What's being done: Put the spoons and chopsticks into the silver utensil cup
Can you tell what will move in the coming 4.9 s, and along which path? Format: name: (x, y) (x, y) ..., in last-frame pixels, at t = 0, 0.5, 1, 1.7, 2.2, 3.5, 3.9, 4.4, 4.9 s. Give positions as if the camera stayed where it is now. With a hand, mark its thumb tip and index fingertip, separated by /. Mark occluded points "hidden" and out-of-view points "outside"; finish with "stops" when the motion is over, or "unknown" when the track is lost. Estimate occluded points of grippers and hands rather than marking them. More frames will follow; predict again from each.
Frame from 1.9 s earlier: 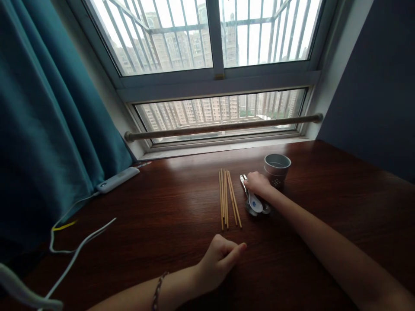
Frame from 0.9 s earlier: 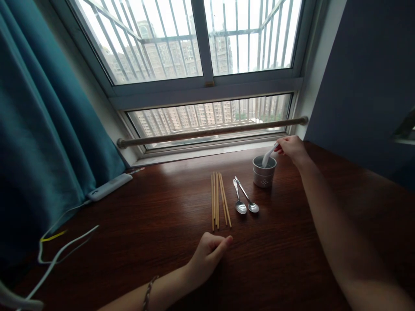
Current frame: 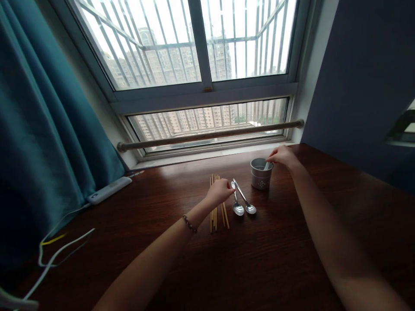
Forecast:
metal spoon: (237, 200) (236, 201) (231, 189) (240, 142) (252, 153) (253, 159) stops
metal spoon: (244, 199) (244, 199) (244, 199) (244, 199) (244, 199) (244, 199) (244, 199) (246, 197) (274, 138)
left hand: (236, 190)/(230, 194) (239, 196)/(232, 196) (234, 185)/(230, 186) (242, 141)/(244, 142) (254, 151)/(257, 154) (254, 154)/(253, 154) (227, 167)/(225, 169) (213, 194)/(209, 198) (211, 191)/(208, 195)
right hand: (267, 160)/(270, 159) (266, 161)/(269, 160) (268, 162)/(269, 160) (269, 159)/(267, 157) (268, 159)/(265, 156) (262, 156)/(261, 155) (238, 185)/(238, 180) (239, 192)/(240, 189) (270, 138)/(271, 137)

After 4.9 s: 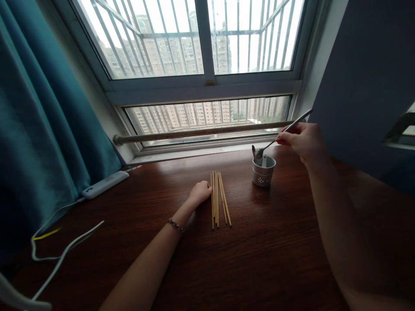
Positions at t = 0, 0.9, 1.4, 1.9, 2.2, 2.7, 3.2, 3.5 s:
metal spoon: (282, 134) (259, 158) (256, 159) hidden hidden hidden hidden hidden
pair of wooden chopsticks: (213, 201) (213, 201) (213, 201) (213, 201) (213, 201) (209, 202) (200, 205) (197, 205)
left hand: (212, 187)/(208, 191) (212, 187)/(209, 192) (212, 188)/(209, 192) (212, 188)/(209, 191) (213, 188)/(210, 190) (214, 190)/(210, 189) (207, 193)/(204, 189) (204, 198)/(200, 192)
right hand: (276, 135)/(278, 133) (258, 162)/(258, 162) (256, 162)/(256, 162) (227, 181)/(229, 183) (222, 195)/(226, 192) (224, 196)/(227, 190) unknown

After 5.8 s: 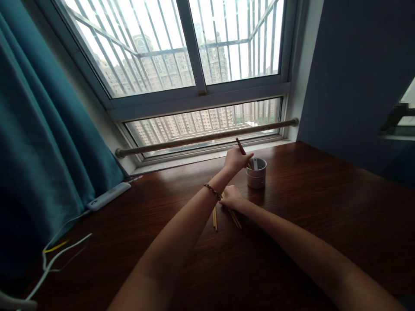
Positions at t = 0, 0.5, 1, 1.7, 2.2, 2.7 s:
pair of wooden chopsticks: (228, 207) (228, 195) (259, 145) (247, 146) (245, 156) (241, 159)
pair of wooden chopsticks: (215, 213) (215, 213) (215, 213) (207, 204) (211, 197) (204, 168)
left hand: (254, 154)/(248, 161) (229, 148)/(226, 155) (208, 180)/(206, 187) (214, 194)/(212, 197) (218, 183)/(215, 188) (211, 166)/(209, 167)
right hand: (221, 202)/(222, 195) (222, 192)/(227, 194) (261, 151)/(255, 152) (250, 155)/(251, 152) (252, 170)/(253, 167) (247, 163)/(245, 166)

